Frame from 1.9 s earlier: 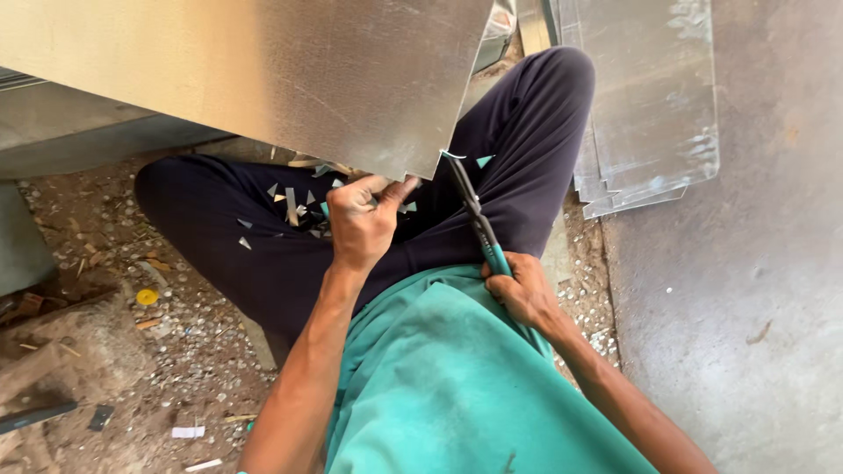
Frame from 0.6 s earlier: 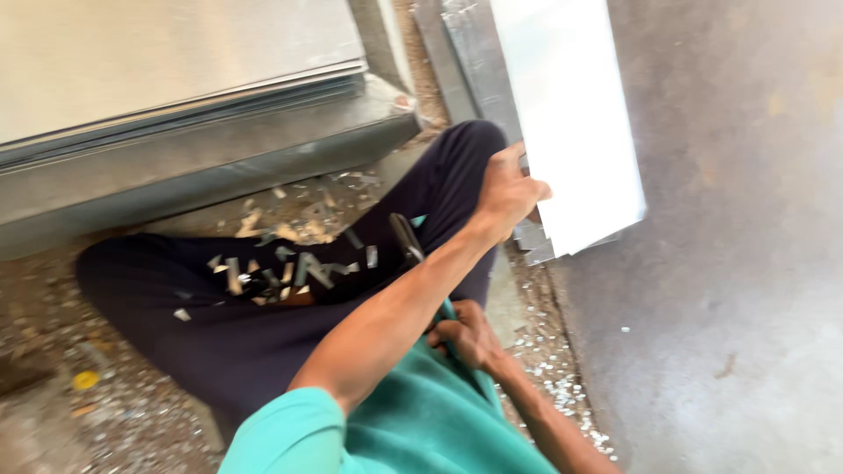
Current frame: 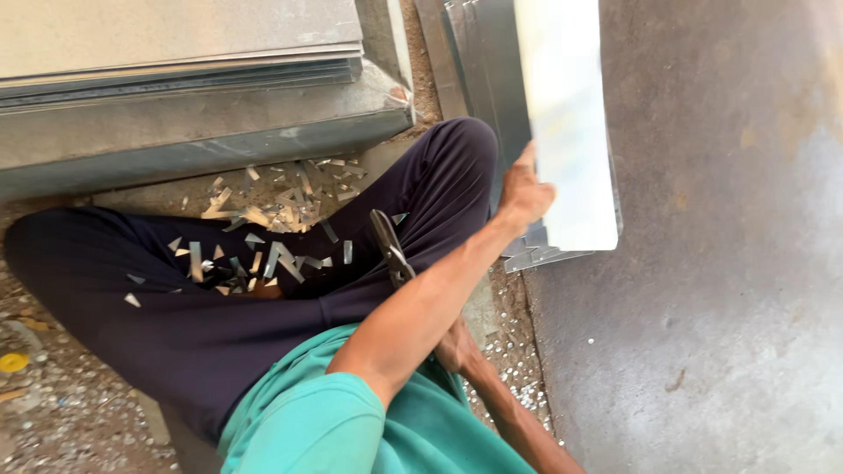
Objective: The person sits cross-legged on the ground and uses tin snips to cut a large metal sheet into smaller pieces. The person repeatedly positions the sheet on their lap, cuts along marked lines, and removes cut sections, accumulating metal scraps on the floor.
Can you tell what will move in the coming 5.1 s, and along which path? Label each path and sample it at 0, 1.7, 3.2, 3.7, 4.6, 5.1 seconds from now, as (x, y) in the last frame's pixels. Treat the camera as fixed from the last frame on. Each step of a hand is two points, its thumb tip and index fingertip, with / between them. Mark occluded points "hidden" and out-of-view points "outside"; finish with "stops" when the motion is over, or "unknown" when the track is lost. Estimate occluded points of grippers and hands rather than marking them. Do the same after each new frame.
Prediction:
tin snips with teal handles: (400, 267) (418, 261) (357, 277) (415, 269) (415, 256) (427, 269)
galvanized metal sheet: (569, 112) (442, 165) stops
galvanized metal sheet: (165, 29) hidden (289, 158) (214, 224) (226, 249) (192, 243)
right hand: (421, 324)/(413, 319) (438, 311)/(428, 312) (379, 335)/(378, 339) (422, 352)/(403, 315) (421, 334)/(411, 322) (455, 318)/(448, 318)

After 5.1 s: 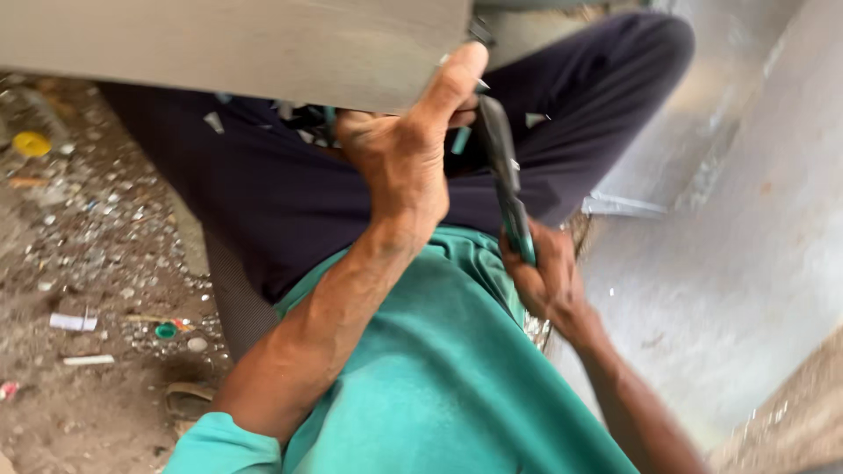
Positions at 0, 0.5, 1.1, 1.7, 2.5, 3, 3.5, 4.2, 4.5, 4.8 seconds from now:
tin snips with teal handles: (506, 182) (518, 175) (505, 158) (427, 175) (425, 160) (494, 206) (496, 181) (414, 166) (415, 178) (462, 184)
galvanized metal sheet: (244, 42) (299, 36) (332, 52) (218, 65) (258, 59) (324, 47) (308, 46) (461, 16) outside outside
left hand: (461, 80)/(439, 73) (414, 87)/(425, 81) (511, 79)/(505, 57) (200, 142)/(155, 91) (292, 162)/(268, 120) (385, 133)/(382, 133) (56, 50)/(62, 61) (311, 118)/(258, 117) outside/(266, 19) outside
right hand: (520, 246)/(513, 244) (486, 267)/(470, 228) (475, 244)/(464, 234) (493, 268)/(446, 231) (479, 221)/(472, 220) (526, 286)/(501, 259) (517, 275)/(494, 250) (461, 243)/(457, 238) (476, 245)/(476, 246) (476, 240)/(483, 239)

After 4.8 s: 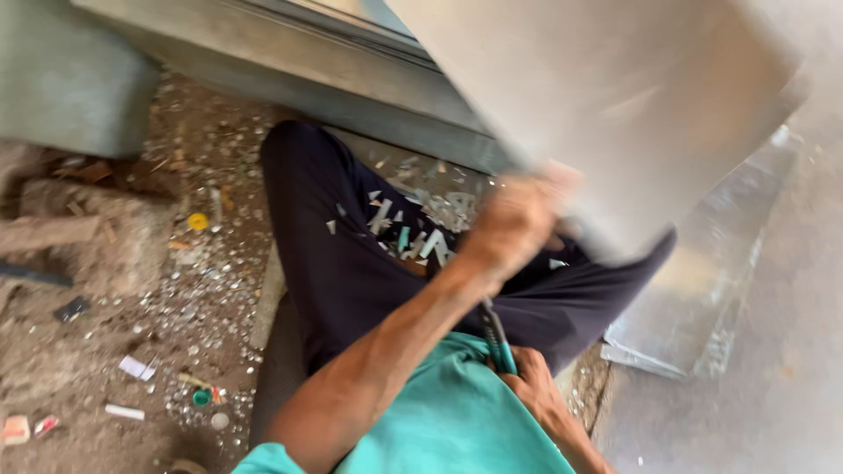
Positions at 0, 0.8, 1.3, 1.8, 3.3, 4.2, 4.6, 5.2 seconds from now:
tin snips with teal handles: (489, 323) (443, 262) (449, 239) (522, 305) (504, 299) (544, 297) (520, 325) (462, 279)
galvanized metal sheet: (613, 92) (460, 127) (447, 130) hidden (517, 214) (463, 190) (460, 199) (453, 180)
left hand: (535, 165)/(534, 182) (340, 223)/(338, 208) (338, 222)/(309, 222) unknown
right hand: (492, 372)/(498, 374) (497, 327)/(466, 302) (501, 271)/(496, 273) (553, 362)/(549, 363) (507, 367)/(501, 363) (522, 363)/(511, 347) (530, 393)/(511, 373) (495, 348)/(464, 321)

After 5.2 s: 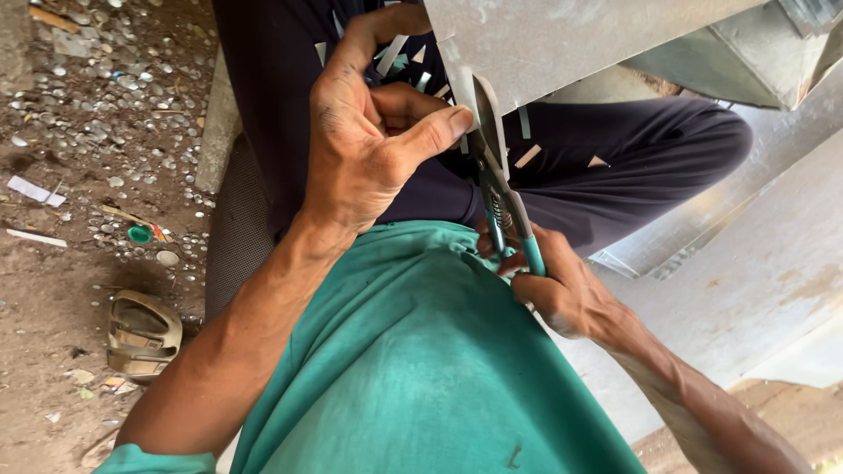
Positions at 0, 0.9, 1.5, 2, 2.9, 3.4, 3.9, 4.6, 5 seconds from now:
tin snips with teal handles: (501, 184) (512, 178) (542, 223) (595, 217) (605, 194) (577, 222) (580, 200) (564, 218) (579, 184)
galvanized metal sheet: (566, 33) (607, 47) (590, 15) outside (607, 21) (652, 23) (633, 31) outside outside
left hand: (461, 116)/(424, 24) (510, 134)/(500, 75) (516, 78)/(499, 79) (675, 85)/(675, 63) (657, 160)/(656, 151) (689, 161)/(685, 146) (684, 166)/(673, 156) (570, 84)/(573, 76) (556, 124)/(552, 73)
right hand: (527, 288)/(488, 239) (540, 263)/(536, 261) (522, 293)/(522, 293) (537, 284)/(537, 238) (544, 257)/(539, 237) (537, 309)/(531, 246) (540, 273)/(533, 258) (564, 301)/(542, 262) (604, 280)/(565, 228)

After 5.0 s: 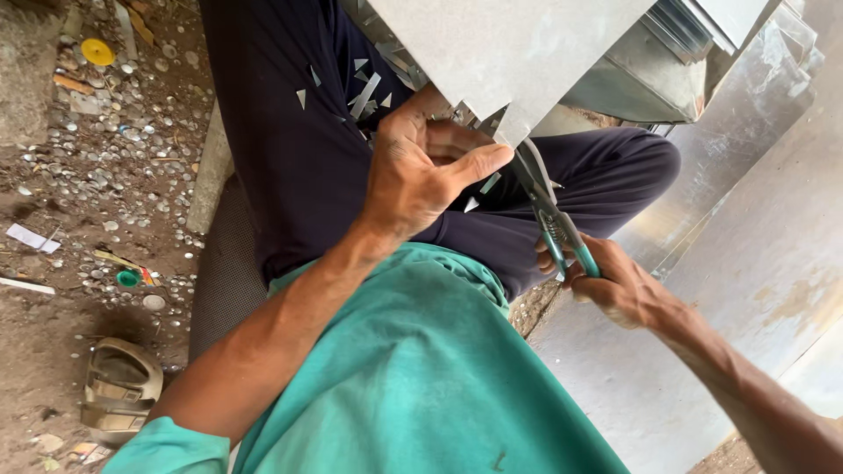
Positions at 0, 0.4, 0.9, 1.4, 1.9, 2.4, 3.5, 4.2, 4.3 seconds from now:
tin snips with teal handles: (548, 211) (538, 202) (520, 202) (468, 225) (529, 207) (505, 177) (533, 183) (542, 191) (545, 188)
galvanized metal sheet: (507, 46) (483, 45) outside hidden hidden hidden hidden hidden hidden
galvanized metal sheet: hidden hidden outside outside outside outside (465, 1) (395, 29) (395, 30)
left hand: (497, 153)/(488, 114) (487, 147)/(476, 111) (448, 63)/(456, 19) unknown
right hand: (583, 296)/(544, 253) (585, 282)/(544, 243) (557, 263)/(549, 255) (492, 290)/(478, 277) (529, 279)/(517, 270) (499, 258)/(485, 242) (544, 269)/(531, 253) (516, 271)/(503, 210) (516, 272)/(503, 211)

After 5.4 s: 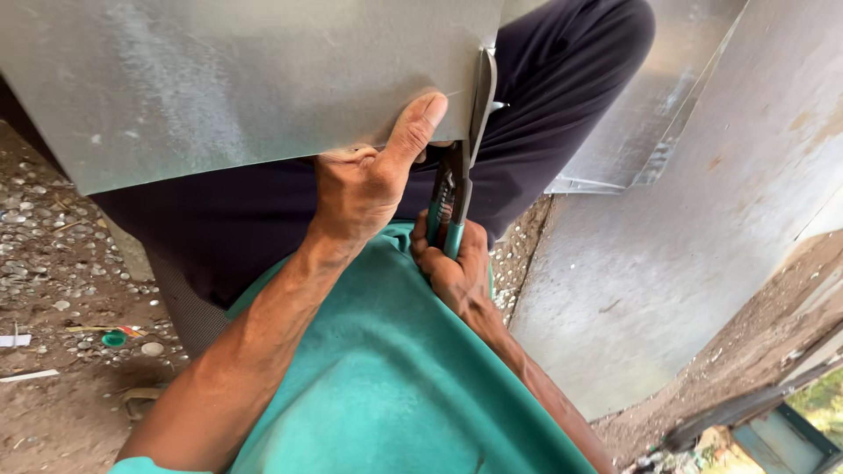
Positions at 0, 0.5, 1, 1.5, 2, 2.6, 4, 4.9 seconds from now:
tin snips with teal handles: (461, 161) (460, 191) (362, 146) (364, 118) (355, 159) (388, 198) (455, 169) (456, 187)
galvanized metal sheet: (250, 72) (170, 56) (127, 19) (134, 21) (183, 51) (195, 55) (212, 64) (267, 81)
left hand: (434, 114)/(431, 100) (242, 145)/(210, 130) (122, 159)/(60, 97) (130, 158)/(65, 94) (192, 132)/(148, 88) (234, 147)/(156, 72) (400, 113)/(427, 105) (417, 107)/(417, 87)
right hand: (426, 254)/(416, 239) (485, 252)/(478, 252) (439, 243)/(384, 198) (437, 190)/(433, 185) (395, 269)/(365, 217) (416, 291)/(406, 283) (451, 266)/(432, 228) (449, 271)/(431, 259)

